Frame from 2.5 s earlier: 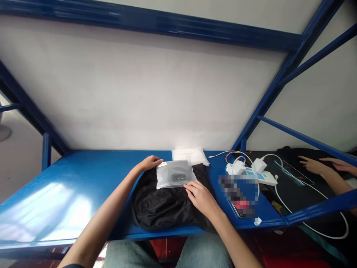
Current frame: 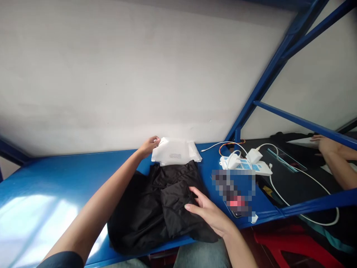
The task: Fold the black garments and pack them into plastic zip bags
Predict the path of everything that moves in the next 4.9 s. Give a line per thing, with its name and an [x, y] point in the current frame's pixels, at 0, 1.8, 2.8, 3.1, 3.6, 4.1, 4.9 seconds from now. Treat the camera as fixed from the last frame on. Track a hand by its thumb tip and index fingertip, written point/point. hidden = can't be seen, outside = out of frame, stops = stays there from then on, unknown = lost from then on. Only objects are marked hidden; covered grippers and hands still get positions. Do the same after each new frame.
black garment: [178, 205] [192, 199] [174, 199] [158, 203] [159, 208] [165, 219] [170, 202]
left hand: [164, 139]/[160, 144] [199, 197]/[189, 196] [154, 205]/[148, 194] [121, 198]/[120, 191] [130, 208]/[132, 200] [126, 263]/[132, 250] [151, 180]/[150, 168]

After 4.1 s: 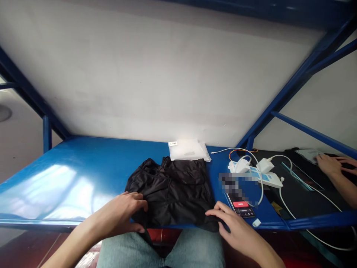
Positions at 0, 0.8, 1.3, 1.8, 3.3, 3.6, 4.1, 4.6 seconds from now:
black garment: [174, 201] [179, 189] [172, 192] [168, 192] [174, 193] [176, 192] stops
left hand: [142, 224]/[146, 217] [165, 167]/[165, 157] [161, 186]/[162, 171] [144, 181]/[147, 168] [148, 168]/[146, 158] [168, 161]/[166, 160] [167, 165]/[166, 160] [163, 168]/[165, 165]
right hand: [226, 224]/[209, 217] [198, 164]/[194, 156] [181, 187]/[183, 173] [189, 186]/[194, 171] [202, 176]/[202, 166] [199, 167]/[201, 166] [199, 170]/[202, 168] [206, 174]/[204, 173]

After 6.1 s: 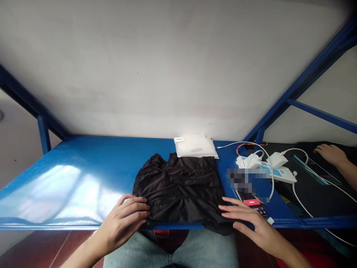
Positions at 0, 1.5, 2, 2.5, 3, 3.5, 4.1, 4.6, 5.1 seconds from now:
black garment: [180, 197] [171, 193] [169, 193] [170, 190] [183, 186] [186, 183] [199, 181] [206, 180] [218, 179]
left hand: [140, 218]/[149, 216] [136, 183]/[134, 186] [119, 184]/[124, 184] [116, 189]/[118, 174] [174, 189]/[177, 172] [152, 186]/[158, 173] [152, 186]/[157, 175] [212, 186]/[203, 189] [213, 179]/[210, 171]
right hand: [231, 223]/[221, 215] [204, 205]/[197, 194] [125, 196]/[137, 188] [142, 181]/[136, 178] [198, 184]/[191, 179] [161, 189]/[166, 170] [216, 185]/[210, 170] [221, 191]/[211, 176] [226, 179]/[227, 164]

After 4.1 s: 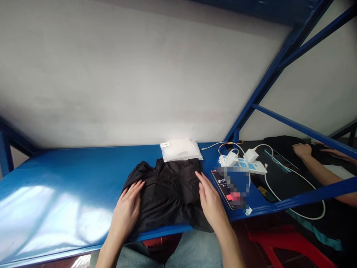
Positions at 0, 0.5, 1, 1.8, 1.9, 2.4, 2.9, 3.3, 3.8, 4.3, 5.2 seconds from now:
black garment: [185, 183] [192, 181] [202, 179] [198, 183] [197, 182] [187, 182] [191, 177] [190, 179] [186, 175] [188, 168] [184, 162]
left hand: [139, 195]/[144, 183] [197, 186]/[189, 191] [196, 179]/[194, 172] [174, 162]/[177, 160] [173, 166]/[177, 165] [176, 165]/[178, 162] [176, 175]/[183, 164] [174, 168]/[178, 168] [173, 166]/[175, 163] [176, 169]/[180, 165] [177, 168]/[176, 170]
right hand: [200, 185]/[194, 171] [206, 190]/[196, 177] [208, 177]/[209, 164] [202, 179]/[201, 170] [199, 177]/[197, 169] [188, 177]/[187, 169] [195, 172]/[194, 165] [191, 175]/[189, 168] [189, 169]/[188, 162] [193, 165]/[197, 157] [188, 158]/[189, 153]

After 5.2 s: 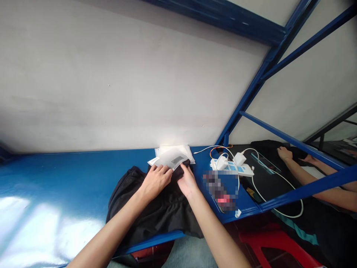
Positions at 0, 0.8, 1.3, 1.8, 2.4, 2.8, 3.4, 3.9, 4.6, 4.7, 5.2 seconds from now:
translucent plastic zip bag: [171, 159] [173, 162] [176, 164] [172, 160] [165, 160] [135, 156] [125, 156] stops
black garment: [177, 167] [175, 161] [176, 163] [172, 161] [167, 160] [135, 156] [127, 155] stops
black garment: [162, 208] [162, 208] [162, 208] [162, 208] [162, 208] [162, 208] [165, 202] [168, 200] [166, 202] stops
left hand: [169, 173]/[168, 175] [167, 182]/[168, 186] [159, 177]/[164, 173] [159, 173]/[159, 178] [141, 157]/[138, 160] [122, 159]/[120, 158] [144, 164]/[145, 160] [154, 174]/[151, 169] [153, 180]/[147, 176] stops
right hand: [181, 163]/[182, 158] [181, 158]/[180, 157] [171, 185]/[169, 182] [166, 175]/[164, 177] [179, 167]/[175, 163] [164, 164]/[159, 154] [189, 170]/[191, 161] [189, 171]/[188, 167] [187, 172]/[190, 171] stops

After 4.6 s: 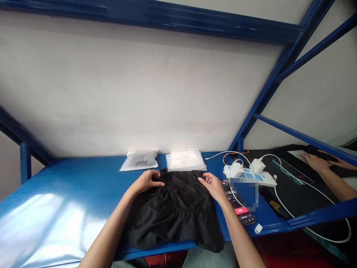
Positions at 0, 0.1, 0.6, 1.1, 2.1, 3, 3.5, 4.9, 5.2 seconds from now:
black garment: [177, 207] [177, 207] [177, 207] [175, 214] [173, 214] [172, 217] [173, 209] [159, 213] [160, 212]
left hand: [165, 184]/[160, 180] [164, 184]/[159, 181] [163, 184]/[159, 183] [159, 185]/[161, 188] [128, 240]/[136, 233] [127, 231]/[132, 232] [139, 204]/[137, 205] [96, 210]/[96, 198] [104, 211]/[106, 194]
right hand: [199, 178]/[202, 177] [199, 179]/[201, 178] [200, 180]/[201, 176] [205, 184]/[203, 187] [219, 258]/[208, 225] [226, 229]/[218, 229] [214, 203]/[211, 198] [112, 222]/[123, 191] [114, 218]/[124, 195]

